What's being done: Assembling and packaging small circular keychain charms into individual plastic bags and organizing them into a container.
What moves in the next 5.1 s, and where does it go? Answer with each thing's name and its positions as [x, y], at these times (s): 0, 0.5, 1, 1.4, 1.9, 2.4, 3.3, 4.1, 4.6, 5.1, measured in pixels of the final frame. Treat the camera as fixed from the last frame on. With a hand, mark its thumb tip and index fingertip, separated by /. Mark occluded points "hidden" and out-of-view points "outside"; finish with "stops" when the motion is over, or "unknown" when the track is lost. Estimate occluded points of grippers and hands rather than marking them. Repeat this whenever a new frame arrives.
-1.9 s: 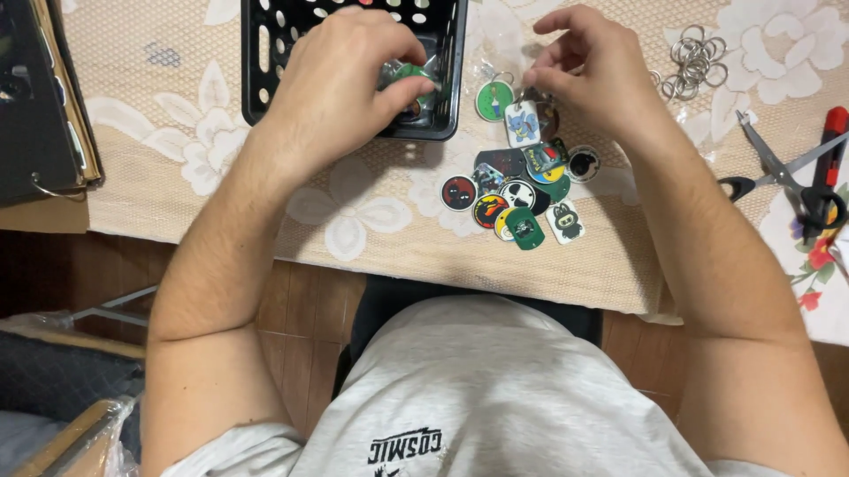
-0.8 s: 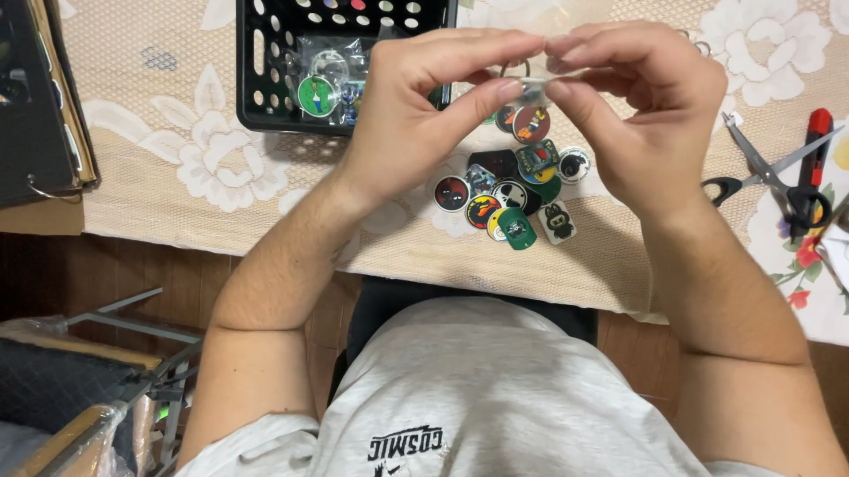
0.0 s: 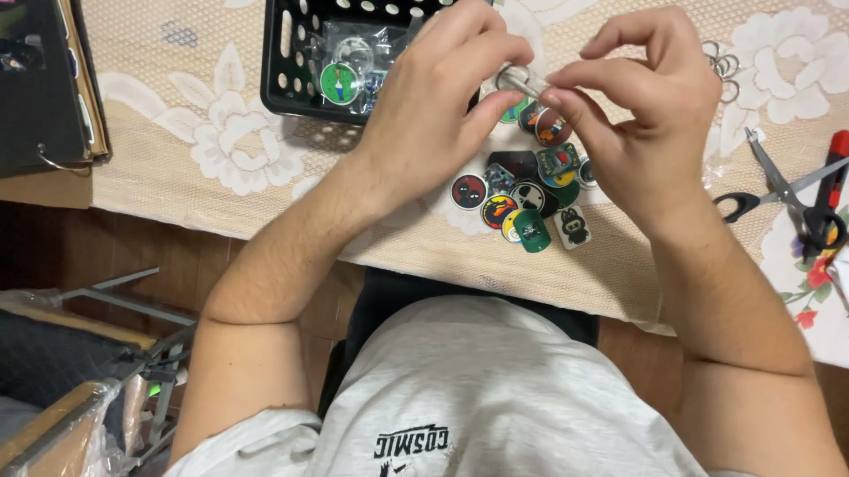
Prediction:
bagged white rectangular keychain with blue character: [521, 83] [417, 86] [352, 87] stops
bagged round green keychain: [513, 109] [513, 109] [513, 109] [513, 109] [538, 97] [533, 88] [396, 106] stops
left hand: [519, 97]/[517, 64] [349, 59]/[342, 32] [329, 78]/[319, 68] [425, 67]/[415, 29] [545, 87]/[561, 46] [529, 90]/[541, 23] [399, 107]/[385, 90] [493, 137]/[485, 102] [564, 156]/[554, 147] [543, 149]/[557, 140]
right hand: [544, 77]/[556, 75] [525, 58]/[533, 33] [556, 55]/[569, 24] [527, 51]/[535, 17] [570, 40]/[648, 48] [544, 62]/[570, 20] [600, 54]/[609, 43] unknown

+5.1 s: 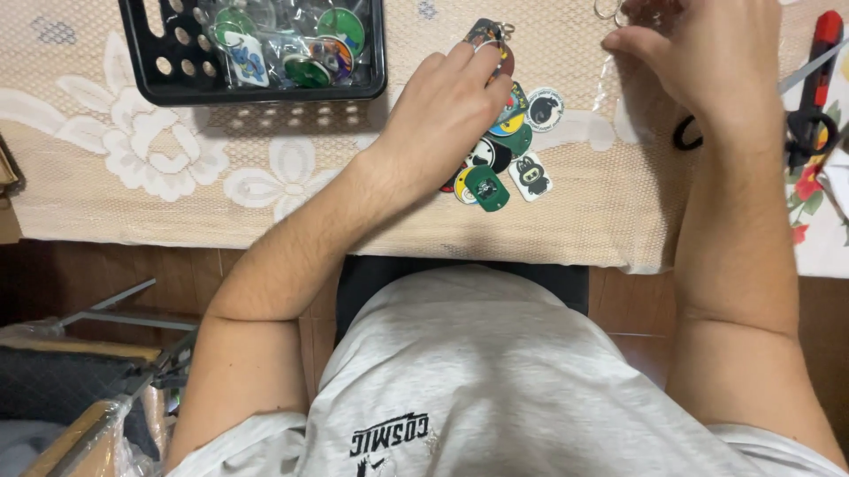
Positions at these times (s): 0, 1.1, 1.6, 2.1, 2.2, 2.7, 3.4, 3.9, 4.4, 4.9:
round brown keychain: [499, 58] [499, 58] [497, 60] [496, 62] [496, 63] [500, 67] outside outside outside outside
rectangular Pokémon keychain: [511, 103] outside [520, 49] [545, 50] [541, 59] stops
small clear plastic bag: [643, 77] [643, 77] [643, 77] [643, 77] [643, 77] [642, 59] [489, 42] [502, 34] outside [544, 25]
metal key ring: [624, 16] [602, 2] stops
left hand: [480, 96]/[495, 83] [509, 20]/[512, 8] [540, 42]/[536, 50] [535, 61]/[524, 25] [498, 79]/[481, 41] [505, 82]/[486, 47] [507, 7]/[498, 14] [499, 8]/[503, 1] [526, 39]/[515, 24] [517, 19]/[517, 14]
right hand: [609, 36]/[643, 21] [603, 10]/outside [616, 38]/[593, 20] [664, 66]/[703, 28] [638, 100]/[680, 40] [654, 48]/[667, 38] [511, 6]/outside outside outside [543, 6]/outside

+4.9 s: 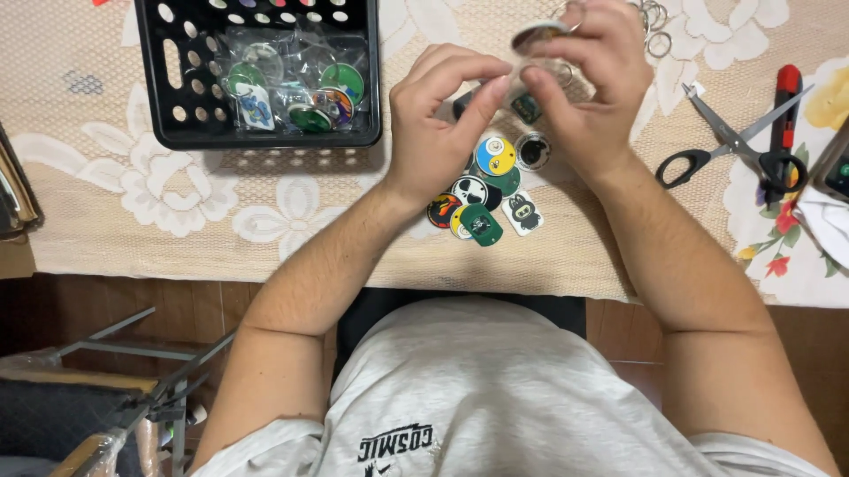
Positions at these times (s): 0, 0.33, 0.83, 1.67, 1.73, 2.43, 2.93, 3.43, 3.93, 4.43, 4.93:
round brown keychain: [540, 37] [535, 40] [553, 86] [530, 91] [535, 84] [545, 91] [524, 123] [527, 120] [528, 121] [545, 92] [540, 92]
small clear plastic bag: [528, 85] [512, 87] [528, 101] [523, 112] [525, 109] [526, 109] [516, 141] [517, 140] [517, 140] [530, 108] [531, 108]
left hand: [505, 78]/[505, 73] [500, 75]/[505, 63] [516, 93]/[506, 80] [514, 99]/[509, 87] [517, 99]/[510, 88] [515, 102]/[490, 109] [507, 107]/[491, 121] [502, 107]/[491, 124] [508, 113]/[498, 120] [503, 106]/[530, 72] [505, 105]/[533, 75]
right hand: [527, 66]/[539, 44] [540, 68]/[535, 55] [569, 86]/[589, 71] [543, 93]/[558, 83] [549, 90]/[568, 74] [555, 94]/[580, 78] [539, 113]/[555, 125] [541, 114]/[560, 127] [540, 112]/[559, 126] [560, 86]/[570, 88] [558, 83]/[572, 90]

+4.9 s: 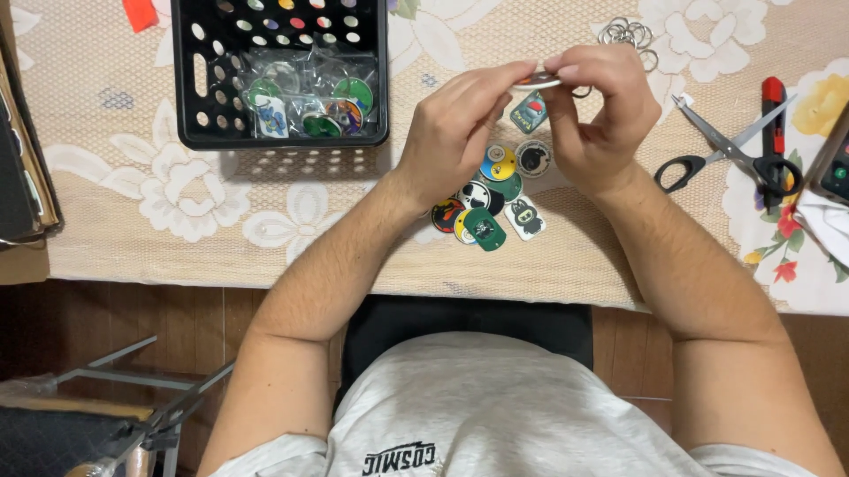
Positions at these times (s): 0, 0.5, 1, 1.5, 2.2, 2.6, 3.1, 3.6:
round brown keychain: [536, 82] [508, 84] [513, 91] [517, 107] [511, 122] [513, 121] [529, 108] [527, 105]
small clear plastic bag: [528, 97] [505, 102] [509, 105] [515, 104] [510, 115] [515, 111] [529, 95] [532, 97]
left hand: [503, 98]/[528, 68] [508, 94]/[519, 63] [500, 85]/[524, 61] [500, 87]/[528, 61] [498, 83]/[509, 72] [499, 83]/[511, 75] [521, 106]/[516, 54] [520, 113]/[525, 75]
right hand: [552, 73]/[565, 76] [521, 95]/[534, 76] [533, 100]/[537, 61] [540, 83]/[553, 79] [534, 83]/[581, 65] [533, 103]/[540, 93] [541, 97]/[559, 68] [536, 97]/[542, 94]

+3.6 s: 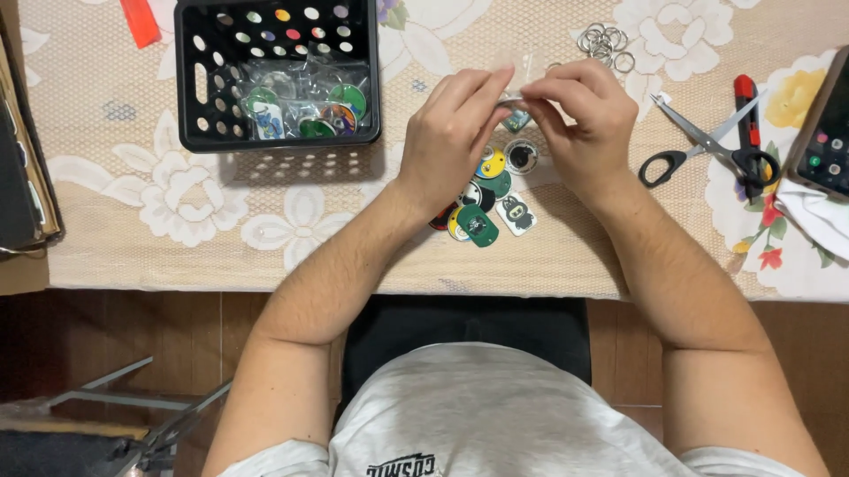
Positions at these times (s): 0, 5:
round brown keychain: [512, 99] [359, 70]
small clear plastic bag: [516, 91] [353, 69]
left hand: [506, 108]/[508, 70] [477, 87]/[472, 103]

